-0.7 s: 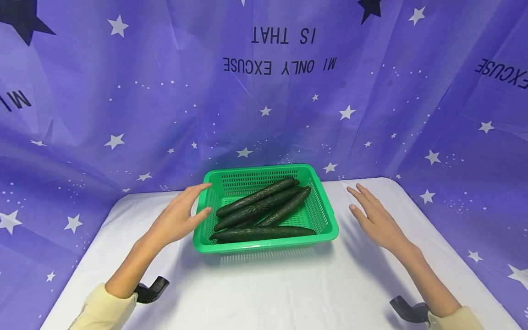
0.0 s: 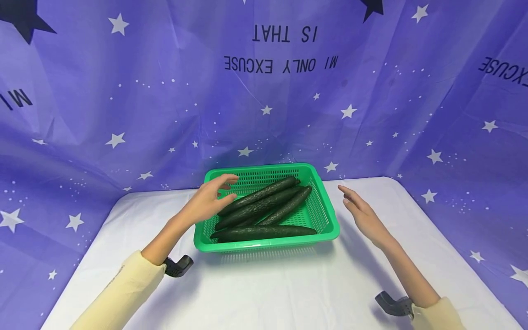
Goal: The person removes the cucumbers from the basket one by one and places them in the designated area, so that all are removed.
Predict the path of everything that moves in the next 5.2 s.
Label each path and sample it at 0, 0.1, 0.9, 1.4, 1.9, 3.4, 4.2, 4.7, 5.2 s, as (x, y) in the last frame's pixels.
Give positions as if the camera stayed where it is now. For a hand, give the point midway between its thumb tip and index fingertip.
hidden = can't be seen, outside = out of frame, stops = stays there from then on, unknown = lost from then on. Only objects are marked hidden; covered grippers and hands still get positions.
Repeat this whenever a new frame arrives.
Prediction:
dark green cucumber: (257, 196) (257, 196) (257, 196) (257, 196) (259, 194) (257, 183) (242, 172) (221, 174) (196, 185)
left hand: (236, 187) (240, 186) (264, 182) (271, 185) (272, 187) (267, 176) (251, 157) (229, 157) (203, 165)
right hand: (341, 193) (339, 193) (325, 195) stops

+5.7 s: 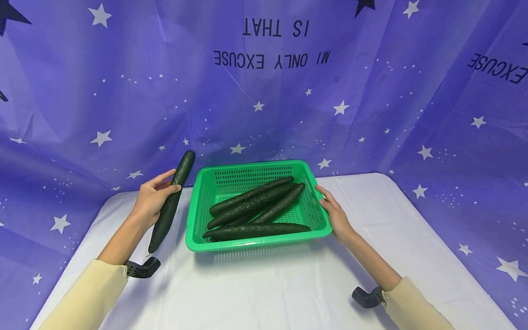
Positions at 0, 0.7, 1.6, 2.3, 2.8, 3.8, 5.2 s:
dark green cucumber: (172, 202) (169, 228) (171, 234) stops
left hand: (176, 178) (172, 204) (174, 212) (175, 213) (169, 197) (237, 178) (265, 197)

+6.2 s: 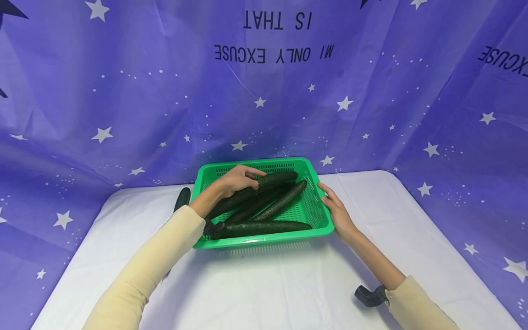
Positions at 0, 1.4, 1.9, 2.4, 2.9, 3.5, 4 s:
dark green cucumber: (247, 193) (196, 189) (172, 206) (156, 217) (152, 228) (152, 233) (152, 235)
left hand: (260, 181) (210, 174) (185, 185) (164, 194) (155, 205) (152, 212) (154, 213)

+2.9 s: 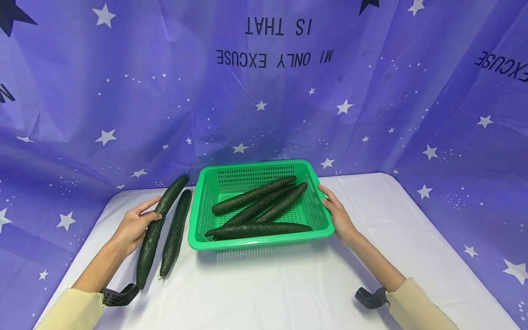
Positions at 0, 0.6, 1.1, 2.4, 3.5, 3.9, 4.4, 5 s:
left hand: (157, 207) (154, 213) (156, 215) (159, 220) (160, 201) (191, 195) (233, 210) (262, 220)

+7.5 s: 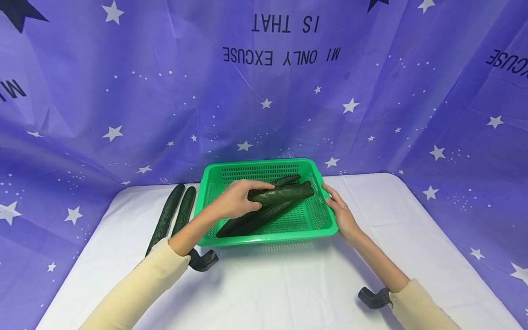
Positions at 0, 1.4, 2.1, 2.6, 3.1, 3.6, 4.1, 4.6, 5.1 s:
thick dark green cucumber: (260, 199) (154, 218) (142, 229) (143, 232) (144, 232) (144, 233) (144, 233) (149, 236) (148, 236)
left hand: (265, 197) (163, 198) (148, 209) (148, 212) (148, 213) (147, 214) (148, 215) (152, 217) (149, 212)

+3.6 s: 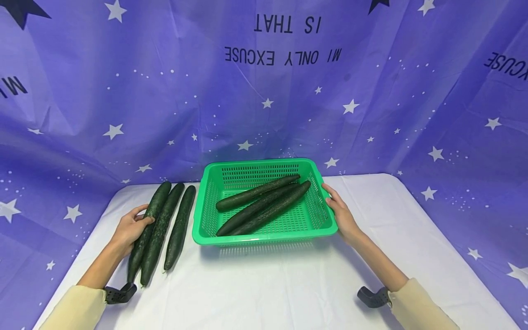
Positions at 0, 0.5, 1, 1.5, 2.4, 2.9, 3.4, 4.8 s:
thick dark green cucumber: (144, 231) (145, 231) (149, 235) (149, 234) (156, 221) stops
left hand: (147, 213) (148, 214) (152, 216) (148, 211) (179, 180) (218, 170) (244, 168) (261, 187)

